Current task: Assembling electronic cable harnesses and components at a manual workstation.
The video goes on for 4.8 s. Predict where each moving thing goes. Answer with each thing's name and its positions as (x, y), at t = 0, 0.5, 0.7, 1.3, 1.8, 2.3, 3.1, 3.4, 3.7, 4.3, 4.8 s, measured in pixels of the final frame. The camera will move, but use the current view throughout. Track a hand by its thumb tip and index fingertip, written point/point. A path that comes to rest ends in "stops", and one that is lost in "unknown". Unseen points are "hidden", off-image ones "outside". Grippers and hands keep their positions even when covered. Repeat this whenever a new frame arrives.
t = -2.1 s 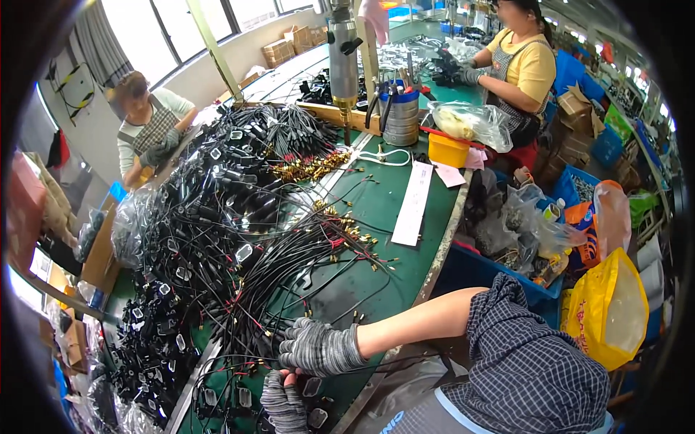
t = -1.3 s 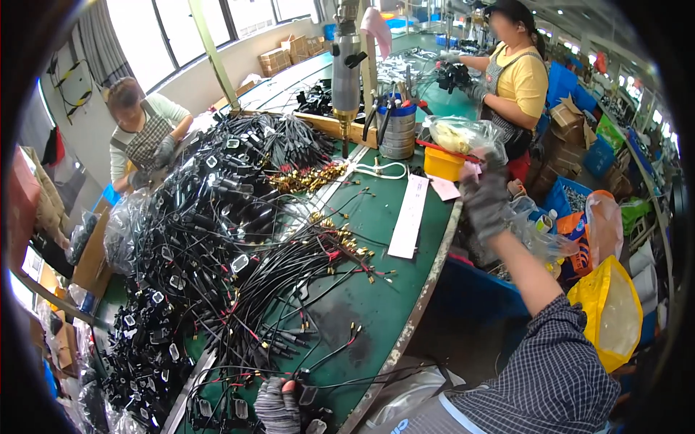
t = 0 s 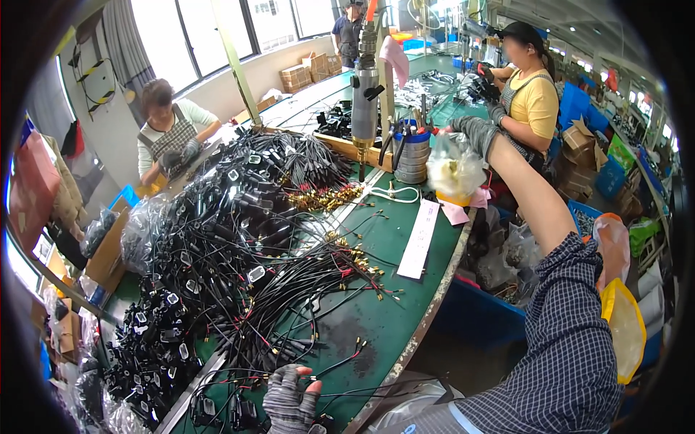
clear plastic bag with steamed bun: (455, 170) (300, 292) (285, 350) (318, 398) (337, 429) outside (359, 433) (344, 399) (342, 393) (327, 326) (458, 212)
left hand: (314, 377)/(305, 368) (277, 353)/(297, 335) (278, 381)/(293, 347) (283, 422)/(291, 382) (276, 432)/(287, 396) (248, 419)/(255, 388) (309, 429)/(314, 404) (301, 419)/(303, 393) (310, 401)/(304, 375) (342, 347)/(314, 333) (416, 388)/(414, 359)
right hand: (441, 128)/(442, 130) (314, 216)/(276, 224) (272, 295)/(253, 280) (283, 372)/(284, 351) (276, 371)/(285, 370) (287, 426)/(281, 421) (268, 395)/(262, 387) (283, 344)/(287, 345) (298, 344)/(288, 346) (355, 373)/(333, 327) (463, 218)/(458, 209)

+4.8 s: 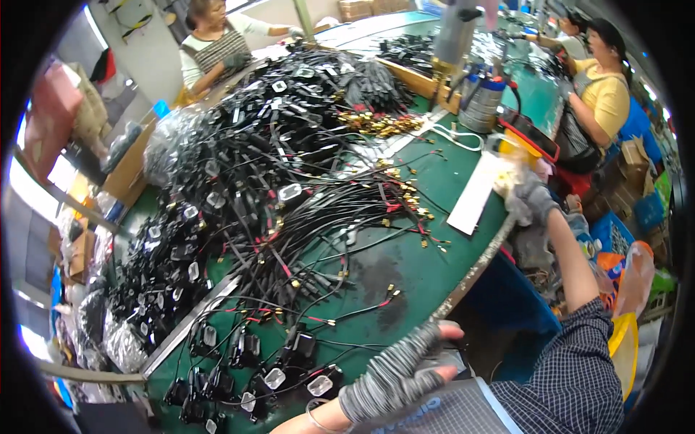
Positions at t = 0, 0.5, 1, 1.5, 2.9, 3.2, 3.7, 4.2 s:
black lamp housing with clear lens: hidden hidden hidden hidden hidden (181, 259) (170, 337) (278, 379)
left hand: (450, 366)/(453, 330) (373, 381)/(369, 347) (176, 402)/(174, 392) (176, 385)/(170, 372) (171, 298)/(161, 278) (192, 282)/(187, 268) (156, 338)/(162, 332) (254, 370)/(266, 357)
right hand: (518, 186)/(515, 176) (479, 200)/(479, 189) (314, 304)/(310, 302) outside (377, 328)/(356, 310) (350, 257)/(338, 239) (317, 220)/(309, 208) (317, 218)/(313, 207)

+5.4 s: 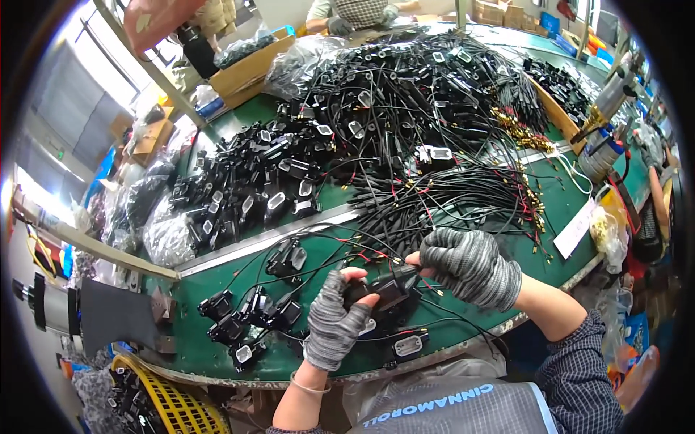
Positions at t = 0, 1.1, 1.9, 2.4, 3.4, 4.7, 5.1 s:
black lamp housing with clear lens: (386, 291) (405, 295) (408, 295) (406, 299) (246, 277) stops
black lamp housing with clear lens: hidden hidden hidden hidden hidden (293, 219) (275, 205)
black cable with brass terminals: (418, 264) (426, 281) (425, 280) (423, 284) (316, 235) hidden hidden
black cable with brass terminals: hidden hidden hidden hidden (467, 239) (428, 256) (444, 246)
left hand: (370, 299)/(358, 275) (411, 296)/(400, 280) (413, 298)/(403, 281) (411, 300)/(401, 283) (256, 223)/(245, 213) (291, 211)/(275, 199) (279, 212)/(271, 211)
right hand: (423, 272)/(417, 262) (421, 292)/(421, 274) (422, 294)/(423, 276) (418, 296)/(418, 277) (466, 249)/(466, 240) (433, 263)/(432, 254) (446, 252)/(449, 242)

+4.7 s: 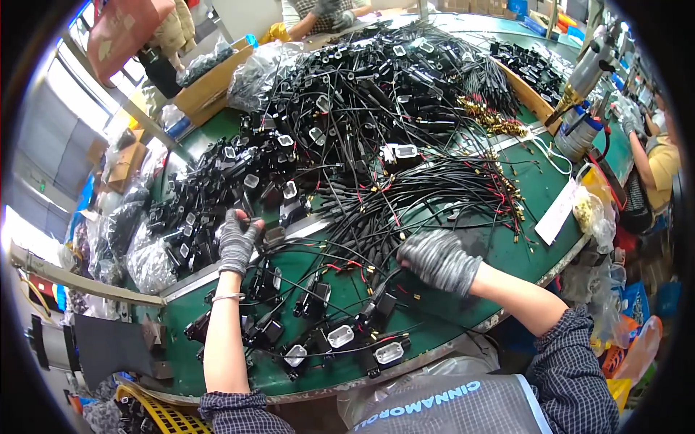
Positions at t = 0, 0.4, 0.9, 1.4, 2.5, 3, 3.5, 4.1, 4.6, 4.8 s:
black lamp housing with clear lens: (267, 233) (245, 223) (370, 297) (386, 295) (386, 311) (347, 326) (281, 341) stops
black lamp housing with clear lens: hidden hidden hidden hidden hidden hidden hidden (290, 199) (307, 233) (306, 233)
black cable with brass terminals: (402, 258) (416, 247) (393, 276) (397, 284) (396, 295) (391, 289) hidden hidden hidden hidden
black cable with brass terminals: hidden hidden hidden hidden hidden hidden (434, 186) (476, 235) (405, 194) (428, 170)
left hand: (262, 226)/(245, 216) (248, 231)/(240, 230) (361, 305)/(353, 289) (382, 303)/(371, 288) (389, 312)/(379, 296) (332, 313)/(324, 309) (260, 259)/(249, 250) (302, 204)/(281, 201) (307, 246)/(299, 220) (302, 244)/(290, 227)
right hand: (408, 265)/(407, 256) (418, 253)/(420, 243) (393, 283)/(394, 268) (396, 298)/(397, 280) (392, 309)/(389, 286) (409, 309)/(401, 293) (434, 185)/(437, 174) (484, 254)/(487, 240) (405, 191)/(413, 187) (420, 182)/(429, 182)

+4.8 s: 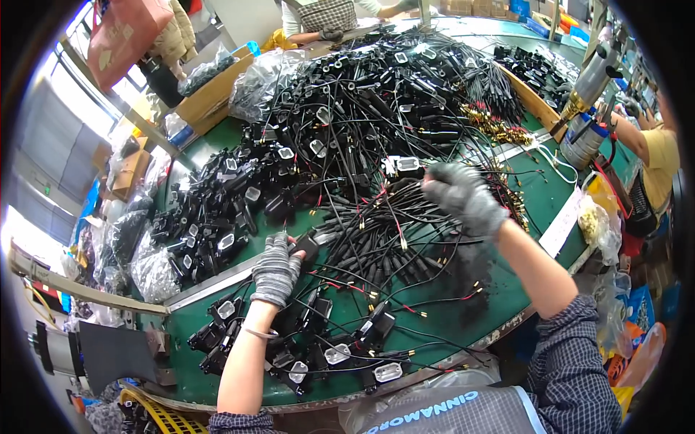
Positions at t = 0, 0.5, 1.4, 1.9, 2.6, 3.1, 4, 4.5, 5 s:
black lamp housing with clear lens: (305, 245) (294, 308) (370, 327) (385, 330) (376, 334) (375, 344) (215, 334) (202, 307) (202, 307)
black lamp housing with clear lens: hidden hidden hidden hidden hidden hidden hidden (281, 185) (288, 250)
black cable with brass terminals: (427, 182) (409, 287) (391, 305) (398, 313) (386, 317) (382, 328) hidden hidden hidden
black cable with brass terminals: hidden hidden hidden hidden hidden hidden (427, 210) (449, 219) (456, 269)
left hand: (301, 256)/(289, 240) (280, 303)/(275, 292) (370, 331)/(357, 305) (387, 331)/(373, 312) (378, 334)/(369, 324) (375, 341)/(365, 331) (206, 318)/(201, 314) (290, 192)/(276, 178) (282, 241)/(273, 226)
right hand: (418, 195)/(428, 195) (416, 295)/(418, 278) (395, 316)/(393, 294) (398, 324)/(400, 307) (391, 331)/(388, 316) (381, 337)/(378, 321) (429, 212)/(430, 204) (451, 217)/(450, 210) (462, 276)/(464, 263)

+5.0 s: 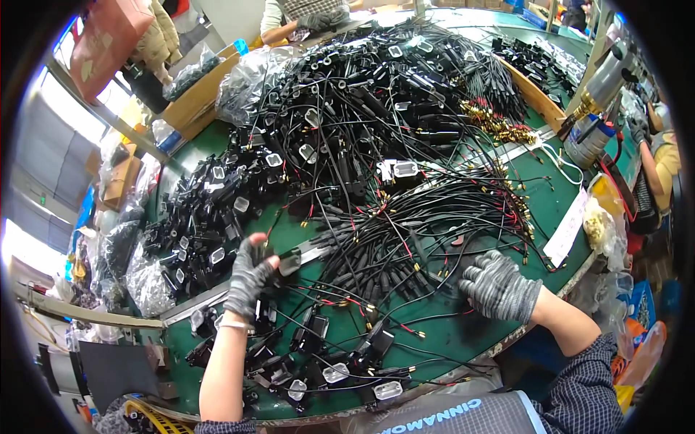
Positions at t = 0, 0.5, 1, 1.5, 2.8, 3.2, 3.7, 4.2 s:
black lamp housing with clear lens: (285, 263) (290, 258) (373, 326) (376, 331) (372, 349) (399, 344) (236, 331) (260, 313)
black cable with brass terminals: (460, 282) (419, 273) (404, 308) (392, 319) (381, 333) (401, 327) (303, 287) hidden
left hand: (277, 254)/(268, 238) (284, 263)/(276, 258) (366, 334)/(359, 318) (375, 334)/(369, 324) (369, 343)/(359, 330) (388, 342)/(381, 320) (222, 311)/(221, 309) (240, 259)/(232, 240)
right hand: (466, 289)/(469, 276) (414, 278)/(420, 266) (405, 315)/(403, 306) (392, 330)/(387, 311) (381, 341)/(377, 322) (400, 338)/(396, 321) (449, 321)/(441, 310) (451, 243)/(450, 232)

